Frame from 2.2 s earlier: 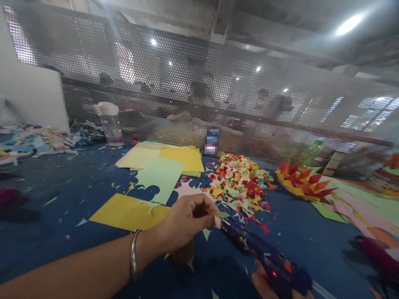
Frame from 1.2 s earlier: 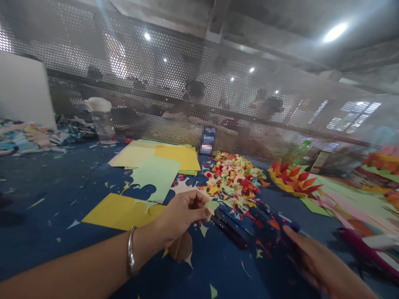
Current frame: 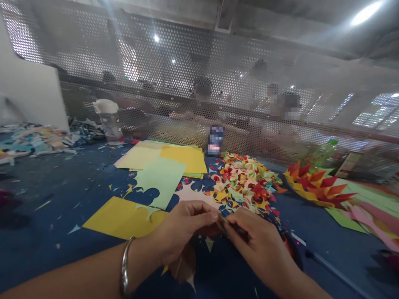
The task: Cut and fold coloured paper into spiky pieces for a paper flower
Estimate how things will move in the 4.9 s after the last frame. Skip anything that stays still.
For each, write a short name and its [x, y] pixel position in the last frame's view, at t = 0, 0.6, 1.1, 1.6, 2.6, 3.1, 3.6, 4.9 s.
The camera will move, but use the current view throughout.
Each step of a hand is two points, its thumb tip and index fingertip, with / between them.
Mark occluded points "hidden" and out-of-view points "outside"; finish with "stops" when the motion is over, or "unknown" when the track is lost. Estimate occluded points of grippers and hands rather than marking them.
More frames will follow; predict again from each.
small light green paper piece: [221, 218] [223, 224] [221, 218] [224, 224] stops
left hand: [222, 216]/[221, 219] [223, 227]/[222, 222] [220, 220]/[219, 221] [224, 220]/[222, 212] [227, 224]/[218, 220] [224, 222]/[219, 218] [225, 223]/[223, 212] [227, 228]/[221, 205]
right hand: [229, 223]/[229, 235] [230, 226]/[227, 234] [228, 227]/[230, 238] [230, 230]/[232, 240] stops

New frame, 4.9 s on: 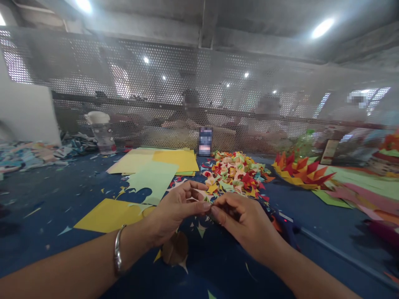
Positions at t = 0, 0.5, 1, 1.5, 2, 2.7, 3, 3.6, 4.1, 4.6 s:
left hand: [212, 205]/[208, 190] [212, 207]/[209, 196] [212, 208]/[209, 203] [213, 211]/[211, 206] [210, 204]/[209, 206] [209, 202]/[208, 206] [211, 208]/[209, 206] [208, 203]/[203, 205] [206, 203]/[203, 205] [202, 201]/[204, 204]
right hand: [214, 210]/[214, 216] [215, 209]/[217, 217] [216, 209]/[216, 217] [217, 209]/[215, 215] [219, 207]/[218, 205] [220, 208]/[215, 212] [220, 210]/[214, 214] [215, 214]/[212, 211] [224, 198]/[224, 200] [291, 247]/[307, 258]

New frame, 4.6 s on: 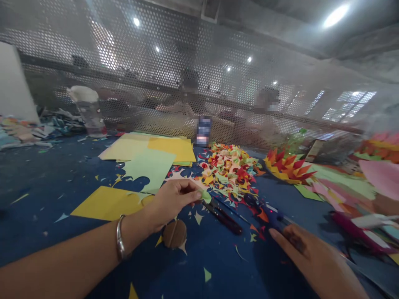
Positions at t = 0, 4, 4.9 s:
small light green paper piece: [205, 196] [209, 212] [209, 202]
left hand: [203, 194]/[204, 197] [205, 210]/[204, 210] [204, 201]/[206, 201]

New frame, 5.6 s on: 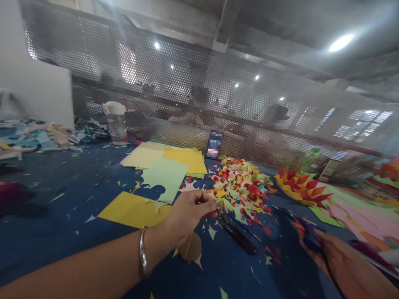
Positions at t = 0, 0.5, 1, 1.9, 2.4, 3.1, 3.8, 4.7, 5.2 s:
small light green paper piece: [223, 204] [227, 207] [224, 208] [221, 207] [209, 220] stops
black snip scissors: [238, 235] [238, 235] [238, 235] [238, 235] [238, 235] [238, 235] [244, 221] [236, 211] [237, 208]
light green sheet with cut-outs: [165, 177] [165, 177] [165, 177] [165, 177] [165, 177] [165, 177] [169, 179] [172, 181] [175, 183]
left hand: [222, 203]/[215, 206] [224, 207]/[219, 209] [218, 206]/[216, 211] [223, 212]/[217, 213] [194, 170]/[190, 177] [185, 195]/[184, 193] [176, 184]/[158, 163] [183, 195]/[168, 183] [180, 195]/[164, 193]

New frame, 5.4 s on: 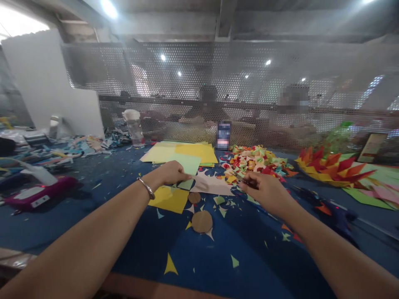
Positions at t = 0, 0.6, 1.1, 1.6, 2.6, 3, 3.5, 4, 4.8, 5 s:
black snip scissors: [243, 180] [246, 178] [247, 178] [240, 176] [229, 185] [232, 181] stops
yellow paper strip: [167, 199] [161, 197] [164, 187] [180, 190] [195, 214] [196, 210] stops
left hand: [191, 179]/[178, 183] [176, 195]/[175, 184] [173, 189]/[171, 185] [197, 180]/[200, 169] [222, 197]/[225, 182] [220, 183]/[221, 183] stops
right hand: [241, 184]/[245, 188] [243, 183]/[248, 187] [243, 182]/[247, 186] [237, 180]/[243, 189] [227, 192]/[231, 197] [233, 182]/[236, 194] [233, 185]/[245, 197] [233, 184]/[246, 197] stops

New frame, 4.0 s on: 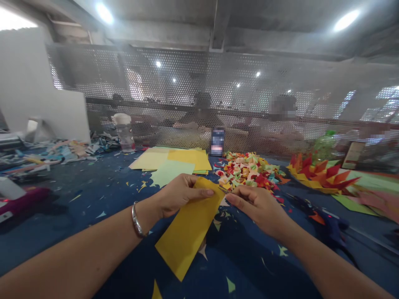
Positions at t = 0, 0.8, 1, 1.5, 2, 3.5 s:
yellow paper strip: [190, 227] [190, 230] [189, 229] [190, 233] [192, 238] [191, 243]
left hand: [215, 194]/[216, 194] [216, 195]/[215, 196] [216, 194]/[216, 196] [218, 196]/[218, 198] [219, 197]/[219, 200] [220, 206]/[220, 207]

